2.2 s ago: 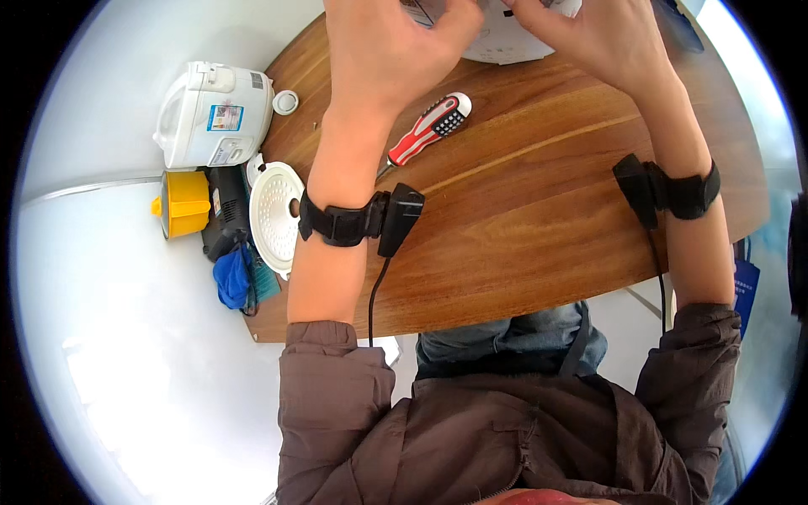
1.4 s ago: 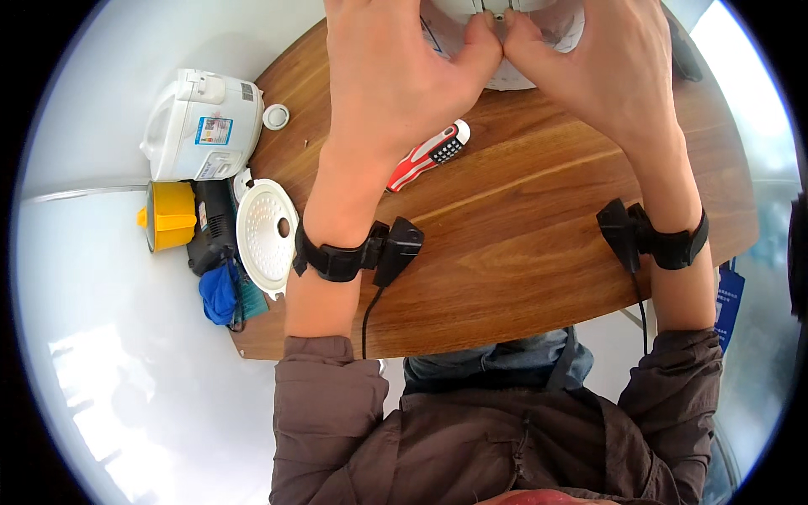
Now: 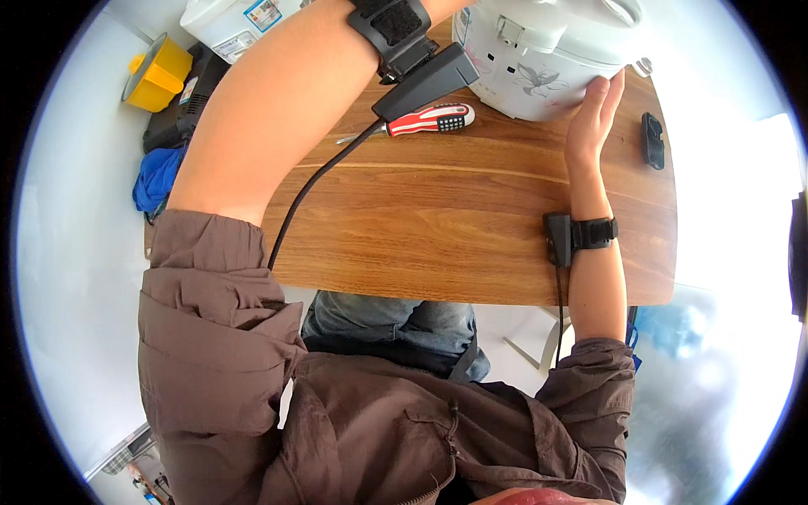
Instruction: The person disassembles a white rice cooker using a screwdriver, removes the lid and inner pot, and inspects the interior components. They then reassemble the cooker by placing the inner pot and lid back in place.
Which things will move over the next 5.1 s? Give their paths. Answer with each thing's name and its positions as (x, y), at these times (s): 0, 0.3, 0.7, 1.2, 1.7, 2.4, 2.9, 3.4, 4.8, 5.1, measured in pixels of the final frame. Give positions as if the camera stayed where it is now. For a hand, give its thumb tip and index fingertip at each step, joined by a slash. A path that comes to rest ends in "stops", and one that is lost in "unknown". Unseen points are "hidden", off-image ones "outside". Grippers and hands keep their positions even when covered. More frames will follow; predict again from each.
white floral rice cooker: (545, 53) (541, 47) (553, 46) (553, 31) (563, 29) (531, 26) (531, 27) (539, 21) (561, 34) (558, 47)
right hand: (604, 77)/(613, 55) (597, 69)/(612, 50) (595, 72)/(634, 56) (513, 37)/(551, 20) (523, 42)/(554, 33) (531, 42)/(558, 24) (536, 32)/(563, 19) (535, 29)/(564, 18) (548, 44)/(572, 33) (544, 44)/(602, 25)

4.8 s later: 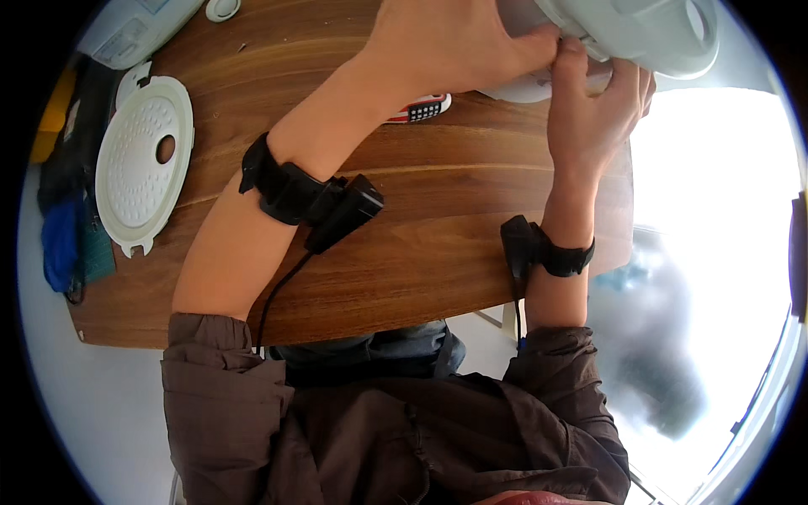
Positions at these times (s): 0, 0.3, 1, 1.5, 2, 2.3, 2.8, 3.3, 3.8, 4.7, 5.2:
white floral rice cooker: (593, 35) (586, 49) (566, 48) (558, 48) (546, 43) (547, 43) (569, 51) (573, 50) (574, 15) (538, 1) (551, 3)
left hand: (542, 27)/outside (537, 24)/outside (521, 24)/outside (531, 25)/outside (529, 20)/outside (552, 23)/outside (592, 18)/outside (591, 30)/outside (561, 43)/outside (372, 16)/outside (159, 65)/(164, 64)
right hand: (568, 40)/(590, 29) (563, 38)/(634, 34) (551, 33)/(671, 47) (553, 35)/(668, 49) (548, 33)/(658, 41) (561, 38)/(653, 52) (630, 52)/(671, 48) (623, 57)/(669, 58) (574, 58)/(648, 67) (562, 61)/(636, 63) (559, 60)/(633, 58)

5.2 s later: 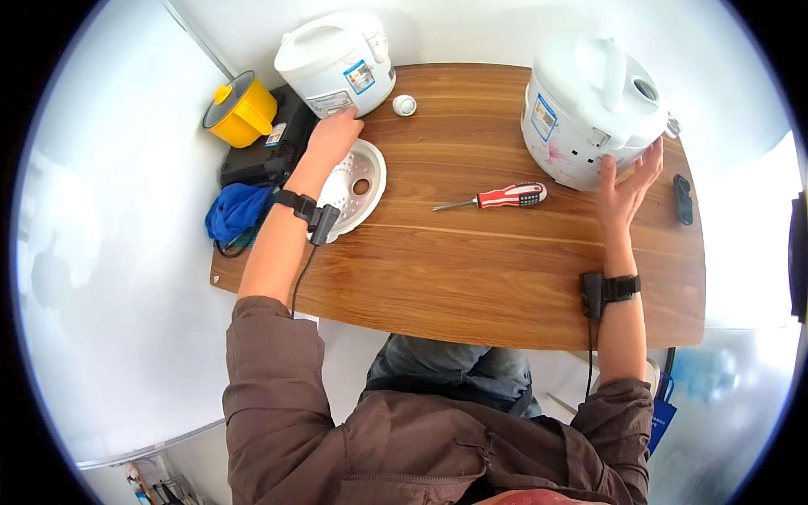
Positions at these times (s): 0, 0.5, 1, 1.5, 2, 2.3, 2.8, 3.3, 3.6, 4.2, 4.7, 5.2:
white plastic hinge cover: hidden hidden hidden hidden (402, 127) (532, 147) (590, 147) (586, 148) (588, 148) (589, 142) (588, 141) (597, 141)
left hand: (350, 128)/(352, 129) (340, 135)/(338, 132) (331, 130)/(336, 126) (345, 138)/(355, 130) (396, 127)/(402, 110) (525, 139)/(528, 117) (585, 152)/(587, 120) (569, 152)/(559, 112) (583, 147)/(593, 96) (598, 142)/(593, 88) (587, 154)/(581, 88) (565, 151)/(554, 95)
right hand: (604, 154)/(658, 138) (596, 152)/(656, 136) (593, 151)/(655, 136) (594, 150)/(655, 135) (593, 149)/(654, 134) (600, 166)/(652, 154) (594, 161)/(608, 155) (598, 155)/(619, 147) (598, 155)/(629, 140) (607, 145)/(656, 122) (609, 144)/(651, 123) (612, 149)/(653, 136)

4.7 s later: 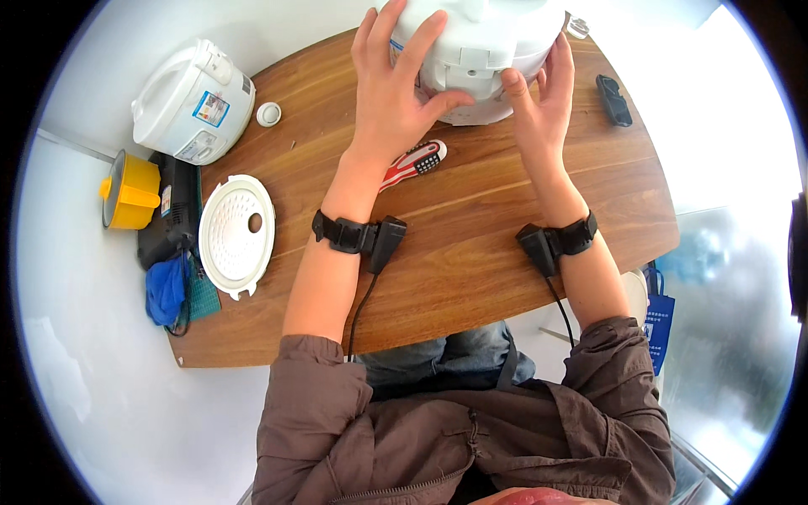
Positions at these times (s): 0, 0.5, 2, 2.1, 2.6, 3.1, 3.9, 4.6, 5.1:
white floral rice cooker: (475, 50) (473, 37) (456, 40) stops
red and white flag-pattern screwdriver: (409, 165) (409, 165) (415, 137) (415, 136) (414, 134) (416, 135) (410, 138) stops
small metal screw: (293, 144) (293, 144) hidden hidden (327, 154) (327, 152) (324, 154) (325, 154) (324, 162)
left hand: (477, 89)/(441, 14) (450, 95)/(410, 36) (341, 168)/(337, 159) (341, 166)/(336, 157) (332, 158)/(326, 145) (329, 157)/(326, 140) stops
right hand: (501, 68)/(551, 26) (510, 72)/(557, 42) (439, 139)/(433, 124) (440, 137)/(434, 123) (441, 132)/(435, 117) (441, 133)/(435, 119) (436, 149)/(430, 120) (435, 150)/(428, 123) (436, 147)/(429, 114)

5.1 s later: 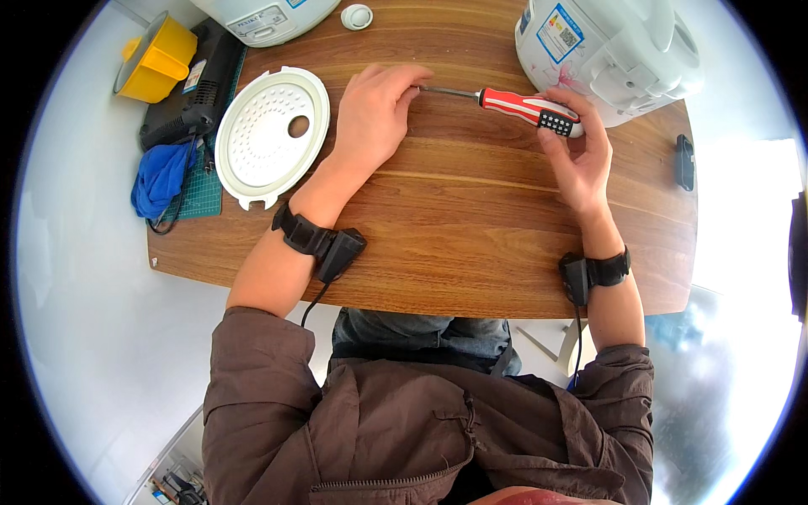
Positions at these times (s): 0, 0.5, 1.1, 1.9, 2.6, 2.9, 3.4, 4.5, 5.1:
white floral rice cooker: (605, 54) (605, 54) (605, 54) (605, 54) (605, 54) (604, 36) (595, 44) (483, 6) (485, 3)
red and white flag-pattern screwdriver: (518, 107) (559, 135) (608, 207) (606, 182) (610, 180) (614, 180) (636, 188) (660, 114) (654, 111)
small metal screw: (418, 87) (477, 100) hidden hidden (634, 77) (634, 77) (632, 79) (581, 33) (570, 30)
left hand: (412, 87)/(426, 72) (456, 110)/(480, 99) (593, 115)/(621, 114) (596, 97)/(625, 92) (570, 11)/outside outside (653, 16)/(638, 2) outside outside
right hand: (542, 127)/(550, 93) (576, 169)/(589, 136) (568, 255)/(578, 236) (563, 235)/(568, 210) (569, 226)/(579, 201) (577, 226)/(587, 198) (610, 232)/(635, 209) (677, 137)/(687, 121) (682, 131)/(683, 114)

